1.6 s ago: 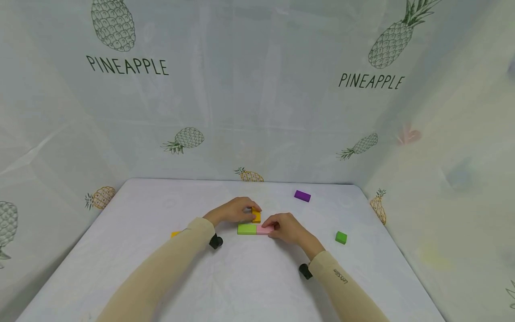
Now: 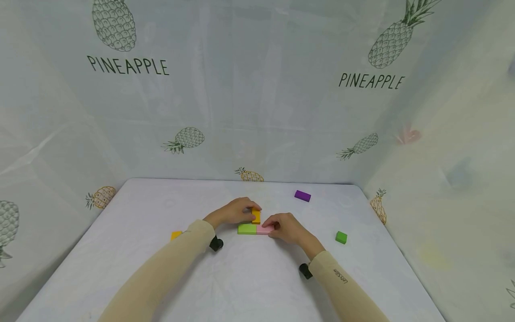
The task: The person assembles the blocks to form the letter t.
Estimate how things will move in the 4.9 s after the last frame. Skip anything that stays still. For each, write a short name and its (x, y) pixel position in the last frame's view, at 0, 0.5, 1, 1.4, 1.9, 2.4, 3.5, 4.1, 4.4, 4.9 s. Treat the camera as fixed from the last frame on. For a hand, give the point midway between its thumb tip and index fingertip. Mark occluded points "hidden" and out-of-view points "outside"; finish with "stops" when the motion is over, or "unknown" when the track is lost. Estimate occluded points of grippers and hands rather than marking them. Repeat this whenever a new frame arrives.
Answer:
left hand: (259, 216) (259, 217) (259, 218) (259, 218) (259, 219) (259, 218) (250, 213) (238, 213) (234, 214) (224, 214)

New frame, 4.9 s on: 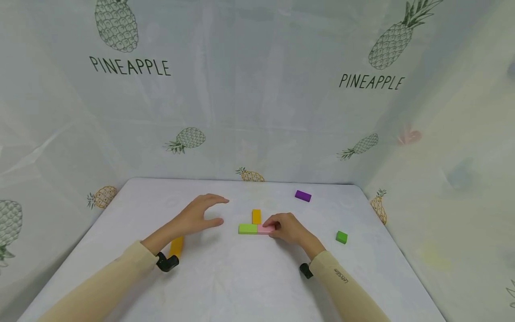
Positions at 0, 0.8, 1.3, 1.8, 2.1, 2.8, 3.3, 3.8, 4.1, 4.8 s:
left hand: (225, 214) (200, 222) (187, 237) (181, 248) (179, 254) (175, 255) (174, 254) (175, 254) (176, 254) (181, 252)

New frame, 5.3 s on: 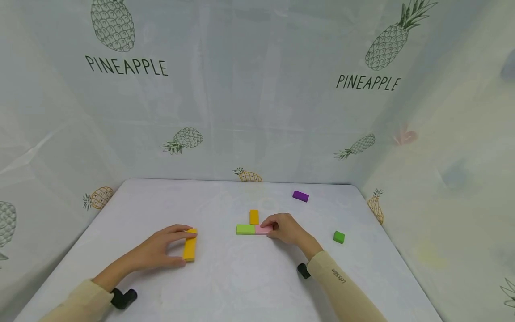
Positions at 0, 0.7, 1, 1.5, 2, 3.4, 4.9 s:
long yellow block: (191, 245) (205, 245) (211, 245) (218, 246) (225, 247) (243, 251) (256, 255)
left hand: (190, 253) (204, 253) (210, 252) (218, 254) (225, 255) (244, 260) (257, 264)

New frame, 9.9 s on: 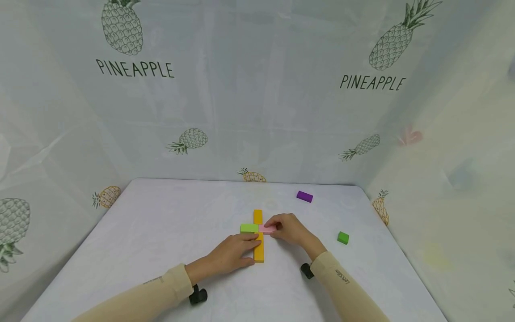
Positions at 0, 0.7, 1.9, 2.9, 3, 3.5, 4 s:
right hand: (269, 234) (269, 234) (279, 233) (334, 236) (338, 238) (349, 243) (349, 244)

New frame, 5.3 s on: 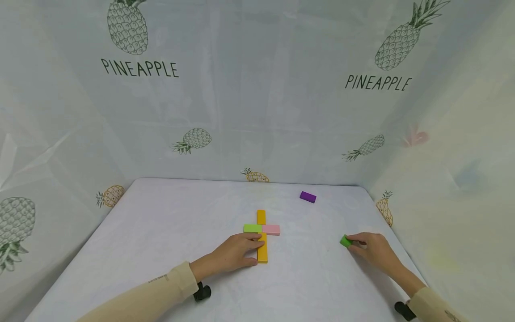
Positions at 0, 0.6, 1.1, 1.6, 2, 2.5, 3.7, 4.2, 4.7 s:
small green block: (346, 241) (335, 251) (320, 260) (307, 264) (298, 266) (284, 268) (269, 270) stops
right hand: (353, 248) (341, 256) (326, 265) (311, 270) (302, 272) (288, 275) (272, 276) (271, 279) (269, 279)

